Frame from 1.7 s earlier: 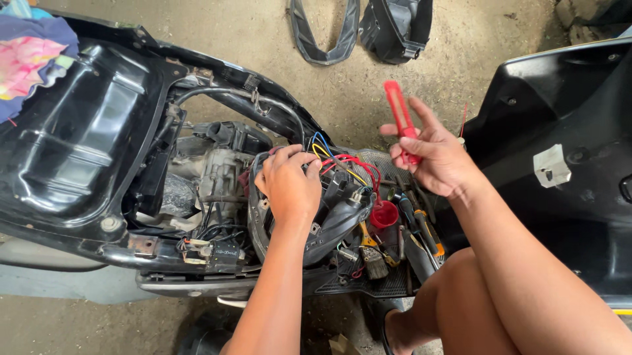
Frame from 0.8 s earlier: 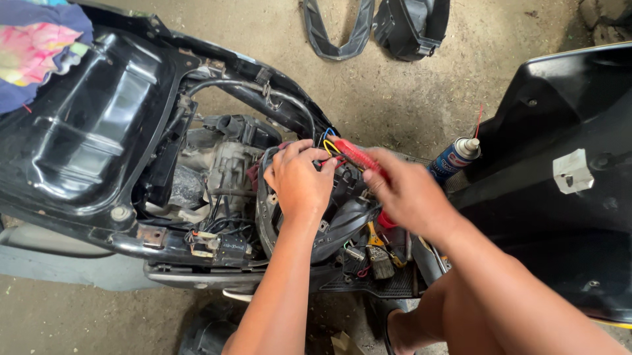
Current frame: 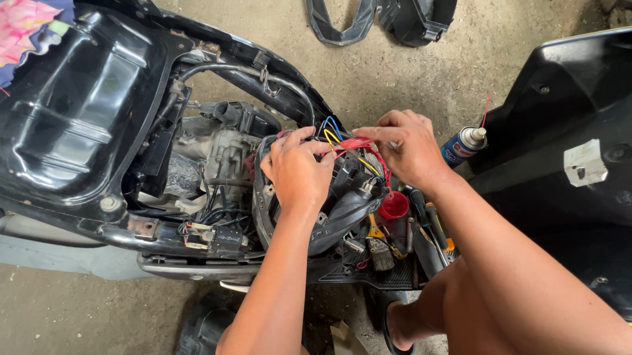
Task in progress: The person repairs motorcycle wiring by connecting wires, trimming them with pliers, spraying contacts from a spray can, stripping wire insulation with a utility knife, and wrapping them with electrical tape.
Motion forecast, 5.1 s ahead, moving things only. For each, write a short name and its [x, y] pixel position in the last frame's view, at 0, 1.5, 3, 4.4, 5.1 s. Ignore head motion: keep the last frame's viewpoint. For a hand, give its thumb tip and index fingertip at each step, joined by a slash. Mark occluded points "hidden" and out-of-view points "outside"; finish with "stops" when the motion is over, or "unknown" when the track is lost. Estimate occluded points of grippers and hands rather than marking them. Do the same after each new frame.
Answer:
red utility knife: [359, 143] [359, 142] [359, 143] [395, 98] [409, 127]
right hand: [382, 147]/[354, 133] [382, 145]/[354, 131] [379, 144]/[352, 133] [388, 118]/[385, 91] [407, 123]/[401, 95]

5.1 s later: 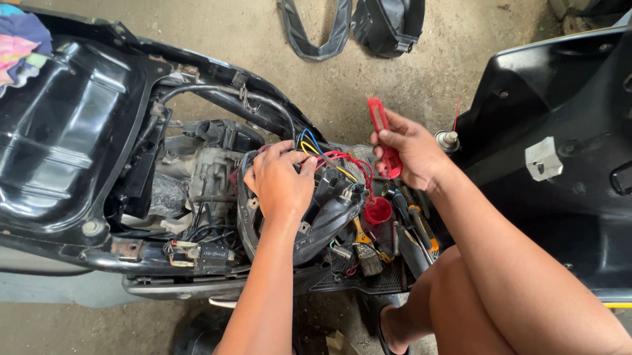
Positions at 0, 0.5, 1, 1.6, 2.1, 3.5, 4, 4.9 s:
red utility knife: [384, 136] [378, 132] [385, 127] [400, 136] [407, 217] [409, 234] stops
black electrical tape roll: hidden hidden hidden hidden hidden [384, 190] [379, 180] [360, 142]
bundle of red, yellow and blue wires: [328, 157] [329, 157] [330, 157] [330, 158] [329, 156] [326, 155] [328, 155] [346, 161]
left hand: [313, 162]/[305, 160] [314, 162]/[306, 160] [314, 157]/[304, 159] [313, 158]/[307, 160] [313, 161]/[304, 162] [311, 165]/[306, 165] [310, 157]/[300, 160] [353, 165]/[336, 141]
right hand: [382, 132]/[375, 106] [389, 125]/[378, 118] [393, 120]/[391, 119] [404, 144]/[396, 126] [406, 211]/[408, 215] [388, 197]/[384, 188] [389, 173]/[388, 172] [374, 138]/[370, 114]

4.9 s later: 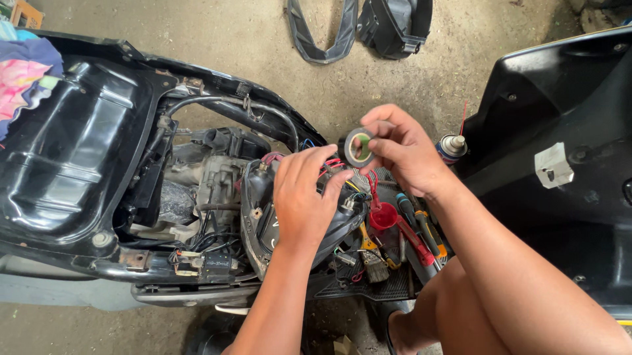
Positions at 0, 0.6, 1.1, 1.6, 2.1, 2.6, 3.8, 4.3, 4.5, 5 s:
black electrical tape roll: [358, 148] [350, 150] [344, 155] [344, 157] [345, 158] [349, 160] [348, 161] [341, 151] [337, 148] [347, 145]
left hand: [349, 172]/[331, 148] [331, 164]/[328, 158] [324, 166]/[320, 165] [329, 169]/[321, 168] [327, 173]/[321, 171] [324, 176]/[319, 174] [342, 176]/[326, 161] [334, 171]/[326, 168] [336, 173]/[325, 172] [337, 172]/[332, 167]
right hand: [372, 143]/[368, 120] [361, 149]/[346, 130] [348, 164]/[335, 138] [344, 170]/[353, 165] [348, 180]/[342, 152] [353, 177]/[335, 155] [346, 173]/[337, 159] [343, 174]/[345, 157] [347, 172]/[343, 158] [346, 166]/[335, 151]

